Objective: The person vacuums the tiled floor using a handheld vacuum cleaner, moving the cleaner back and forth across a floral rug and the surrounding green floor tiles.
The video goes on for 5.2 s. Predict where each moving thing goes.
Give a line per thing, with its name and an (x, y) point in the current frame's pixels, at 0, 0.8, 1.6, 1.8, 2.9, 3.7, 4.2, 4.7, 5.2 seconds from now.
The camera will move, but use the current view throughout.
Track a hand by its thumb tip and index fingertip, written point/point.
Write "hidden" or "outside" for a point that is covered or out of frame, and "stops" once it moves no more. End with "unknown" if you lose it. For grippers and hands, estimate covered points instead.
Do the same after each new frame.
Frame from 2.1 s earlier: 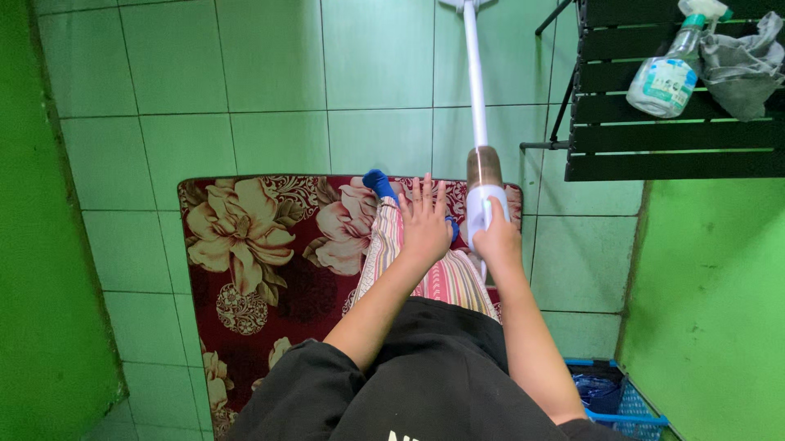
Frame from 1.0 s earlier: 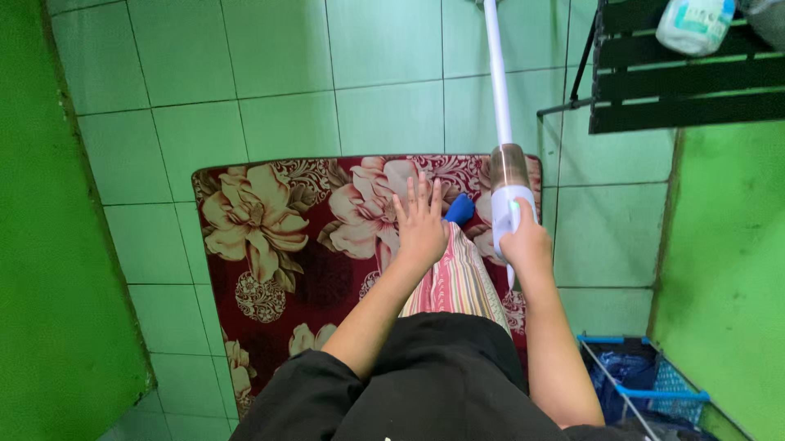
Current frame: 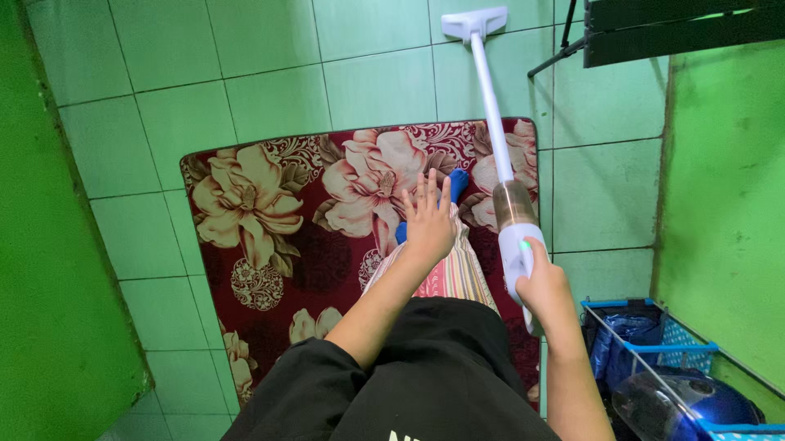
white stick vacuum cleaner: (512, 200) (462, 53) (447, 121) (439, 123) (454, 114) (515, 234) (554, 300) (564, 310) (568, 277)
left hand: (453, 217)/(444, 178) (422, 173)/(407, 130) (419, 171)/(403, 129) (414, 170)/(400, 129) (431, 196)/(410, 160) (479, 287)/(469, 250) (510, 337)/(505, 302) (523, 352)/(521, 315) (511, 347)/(508, 311)
right hand: (527, 276)/(530, 236) (476, 118)/(477, 82) (466, 189)/(464, 155) (459, 189)/(458, 156) (477, 175)/(474, 142) (535, 298)/(534, 265) (570, 370)/(569, 334) (574, 378)/(576, 342) (575, 339)/(578, 306)

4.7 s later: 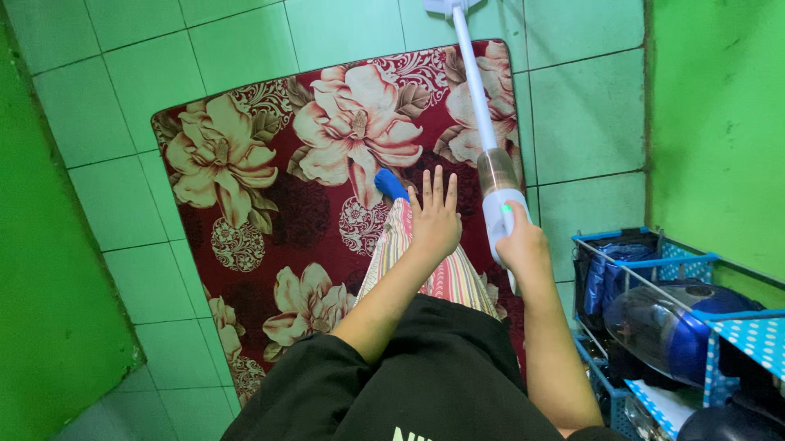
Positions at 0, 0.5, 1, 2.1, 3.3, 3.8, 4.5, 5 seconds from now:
white stick vacuum cleaner: (495, 167) (499, 134) (493, 158) (480, 127) (478, 147) (497, 182) (539, 208) (561, 205)
left hand: (458, 216)/(451, 174) (446, 212)/(437, 171) (445, 208)/(439, 167) (441, 206)/(430, 164) (437, 211)/(425, 171) (462, 233)/(456, 193) (521, 250)/(518, 213) (500, 248)/(502, 206)
right hand: (510, 235)/(511, 200) (511, 198)/(513, 165) (510, 227)/(512, 192) (489, 196)/(496, 157) (498, 212)/(494, 178) (513, 250)/(512, 215) (542, 279)/(547, 241) (554, 280)/(565, 242)

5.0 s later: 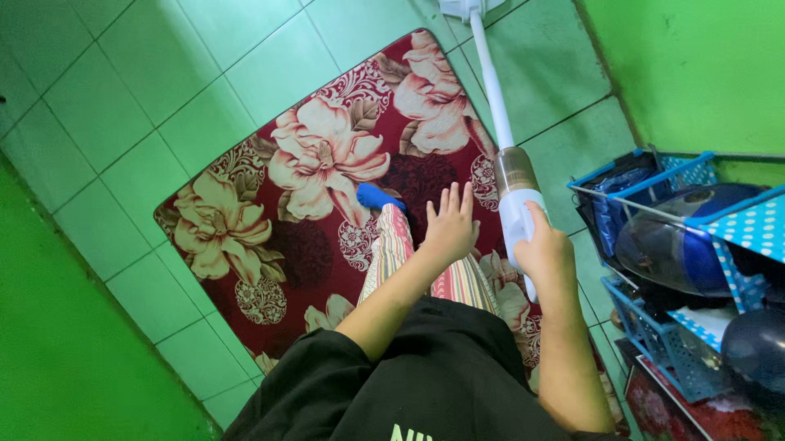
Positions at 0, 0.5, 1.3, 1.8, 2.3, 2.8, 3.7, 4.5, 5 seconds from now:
white stick vacuum cleaner: (514, 167) (500, 158) (504, 101) (488, 8) outside (499, 9) (535, 131) (534, 100) (532, 159)
left hand: (477, 223)/(466, 183) (466, 207)/(454, 161) (453, 162)/(443, 117) (436, 124)/(425, 76) (431, 110)/(418, 65) (447, 142)/(436, 96) (472, 192)/(467, 146) (448, 196)/(441, 151) (444, 202)/(441, 157)
right hand: (528, 240)/(530, 200) (506, 230)/(510, 195) (512, 182)/(518, 142) (496, 84)/(500, 48) (490, 17)/outside (505, 77)/(510, 45) (540, 209)/(548, 170) (541, 169)/(546, 134) (536, 238)/(545, 198)

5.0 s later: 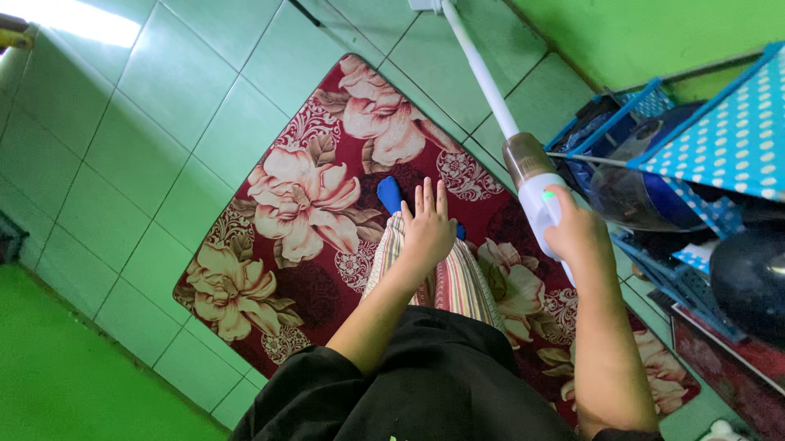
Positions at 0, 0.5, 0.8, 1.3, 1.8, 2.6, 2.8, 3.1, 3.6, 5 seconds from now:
white stick vacuum cleaner: (525, 153) (533, 215) (554, 248) (590, 265) (608, 255) (557, 181) (545, 164) (531, 136) (515, 111) (501, 89)
left hand: (454, 221)/(437, 181) (465, 247)/(454, 203) (484, 259)/(477, 217) (498, 267)/(495, 223) (503, 266)/(498, 222) (478, 239)/(466, 197) (475, 234)/(460, 193) (474, 228)/(457, 187) (474, 221)/(456, 183) (472, 209)/(448, 172)
right hand: (555, 227)/(551, 185) (555, 295)/(555, 253) (572, 330)/(575, 288) (622, 361)/(619, 311) (651, 356)/(644, 303) (595, 268)/(587, 218) (581, 246)/(574, 198) (569, 215)/(560, 169) (549, 185)/(542, 139) (549, 158)/(533, 113)

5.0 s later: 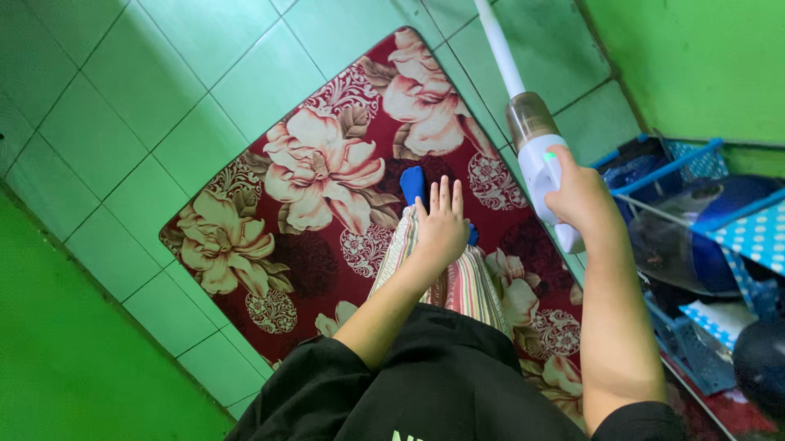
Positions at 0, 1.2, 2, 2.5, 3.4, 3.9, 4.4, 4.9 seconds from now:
white stick vacuum cleaner: (530, 114) (494, 146) (500, 97) (507, 80) (505, 147) (499, 153) (488, 159) (474, 166)
right hand: (557, 196)/(554, 147) (523, 219)/(515, 179) (526, 163)/(524, 122) (535, 146)/(529, 104) (540, 215)/(533, 174) (534, 224)/(528, 180) (524, 230)/(516, 187) (512, 236)/(501, 195)

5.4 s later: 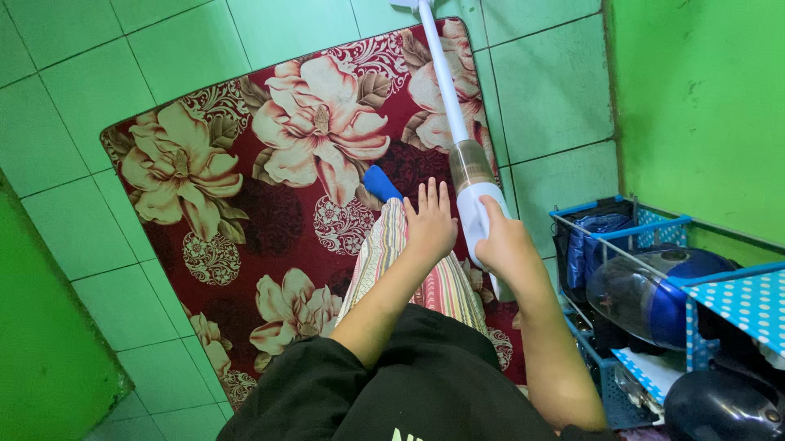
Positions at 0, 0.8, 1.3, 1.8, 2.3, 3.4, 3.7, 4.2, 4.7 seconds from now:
white stick vacuum cleaner: (470, 160) (452, 134) (426, 77) (371, 14) outside outside outside outside outside
left hand: (453, 221)/(440, 182) (434, 182)/(416, 141) (394, 132)/(375, 91) (362, 78)/(337, 37) (330, 22)/outside outside outside outside outside
right hand: (489, 239)/(486, 197) (470, 202)/(469, 165) (452, 146)/(448, 108) (404, 77)/(394, 44) (372, 8)/outside outside outside outside outside

